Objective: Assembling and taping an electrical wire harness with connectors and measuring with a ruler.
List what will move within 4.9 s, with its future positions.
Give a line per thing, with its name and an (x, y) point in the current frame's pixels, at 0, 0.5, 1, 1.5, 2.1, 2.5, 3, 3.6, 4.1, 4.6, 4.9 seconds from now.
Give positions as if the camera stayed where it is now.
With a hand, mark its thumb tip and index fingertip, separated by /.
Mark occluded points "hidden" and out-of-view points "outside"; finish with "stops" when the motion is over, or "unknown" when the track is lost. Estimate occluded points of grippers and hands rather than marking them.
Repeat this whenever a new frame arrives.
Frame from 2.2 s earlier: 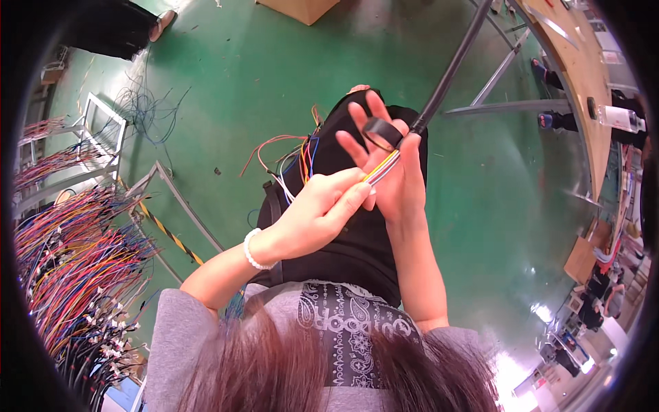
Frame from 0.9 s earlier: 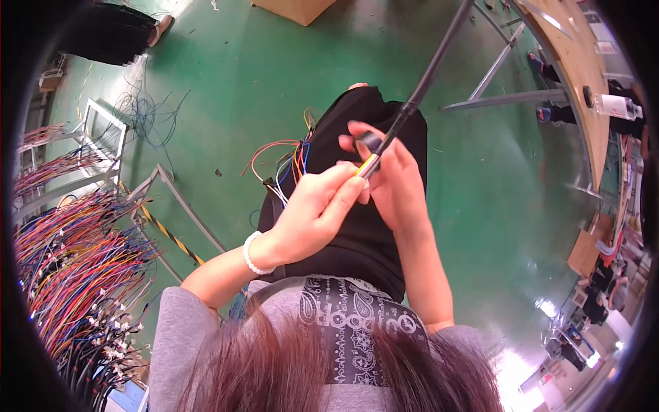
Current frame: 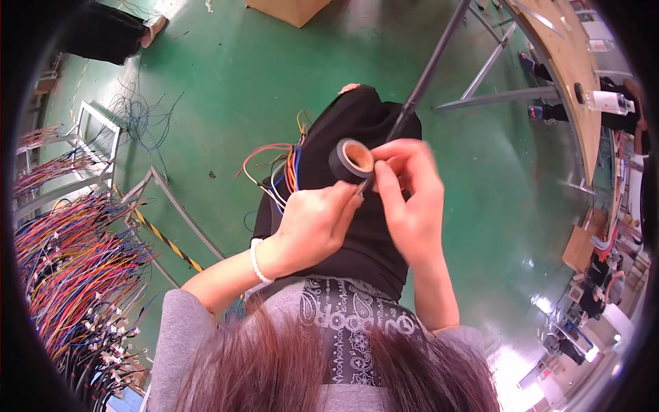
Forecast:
black-sleeved multicolor wire harness: (396, 129) (396, 141) (393, 135) (389, 138) (362, 131) (350, 145) (347, 139) (358, 151) (361, 150) (350, 152) (353, 148)
black electrical tape roll: (352, 161) (376, 207) (355, 173) (333, 175) (312, 168) (311, 180) (310, 161) (321, 172) (324, 167) (315, 166) (318, 162)
steel ruler: (539, 18) (539, 18) (539, 18) (539, 18) (539, 18) (539, 17) (435, 142) (336, 240) (332, 251) (322, 245) (327, 238)
left hand: (357, 204)/(353, 199) (355, 207)/(348, 207) (348, 205)/(348, 209) (342, 218)/(339, 229) (320, 184)/(322, 212) (309, 183)/(311, 218) (312, 177)/(316, 199) (329, 186)/(339, 203) (331, 199)/(337, 213) (320, 209)/(331, 219) (322, 209)/(331, 218)
right hand: (369, 184)/(374, 173) (372, 213)/(374, 204) (354, 184)/(343, 172) (354, 173)/(336, 161) (406, 161)/(399, 139) (514, 5)/(507, 15) (382, 207)/(387, 203) (295, 286)/(298, 282) (293, 286)/(295, 280) (289, 283)/(290, 277) (291, 281)/(292, 275)

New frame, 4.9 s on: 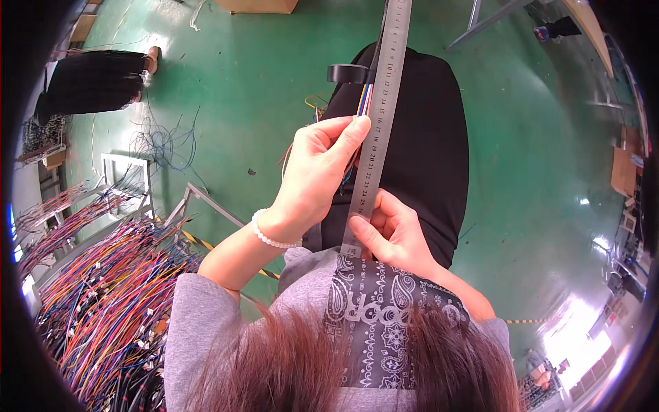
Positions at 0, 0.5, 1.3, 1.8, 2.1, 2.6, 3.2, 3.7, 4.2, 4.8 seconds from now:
black-sleeved multicolor wire harness: (377, 49) (360, 62) (378, 47) (389, 46) (383, 51) (388, 53) (387, 57) (389, 56) (390, 50) (451, 93)
black electrical tape roll: (347, 74) (328, 101) (378, 115) (349, 95) (329, 98) (376, 133) (381, 134) (353, 114) (349, 114) (463, 173)
steel ruler: (380, 119) outside hidden hidden hidden hidden hidden hidden hidden hidden
left hand: (367, 119)/(380, 133) (343, 136)/(351, 155) (341, 127)/(346, 143) (357, 127)/(366, 142) (363, 139)/(359, 142) (360, 136)/(356, 142) (359, 135)/(362, 140) (366, 132)/(366, 153) (367, 134)/(369, 149) (405, 152)/(392, 164)
right hand: (354, 220)/(354, 216) outside (379, 123)/(378, 127) (364, 86)/(348, 97) (374, 124)/(379, 112) (380, 138)/(385, 140) (389, 133)/(380, 140) (365, 116)/(361, 125) (364, 109)/(373, 82) (441, 167)/(442, 169)

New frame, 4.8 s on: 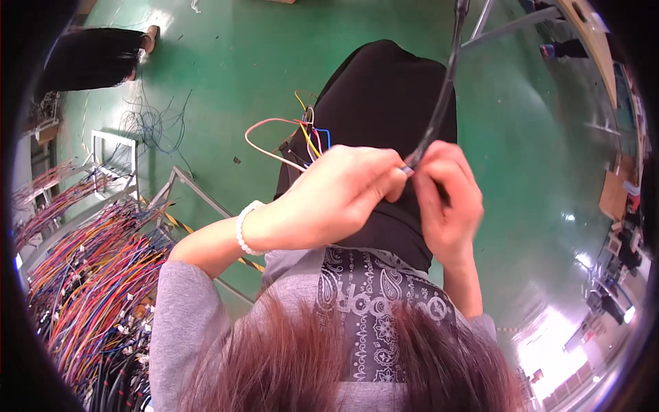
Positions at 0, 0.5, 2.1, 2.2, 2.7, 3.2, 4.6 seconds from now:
black-sleeved multicolor wire harness: (440, 111) (451, 94) (441, 127) (439, 117) (434, 126) (386, 139) (352, 150)
black electrical tape roll: (441, 194) (456, 201) (425, 248) (414, 220) (409, 238) (383, 250) (366, 234)
left hand: (384, 167)/(371, 176) (442, 99)/(469, 116) (424, 170)/(471, 133) (418, 166)/(465, 128) (408, 168)/(449, 131) (332, 251)/(328, 231) (328, 229)/(341, 221)
right hand: (419, 185)/(420, 188) (424, 199)/(427, 183) (397, 226)/(413, 215) (387, 205)/(402, 196) (381, 221)/(383, 219) (349, 241)/(350, 237) (339, 227)/(340, 225)

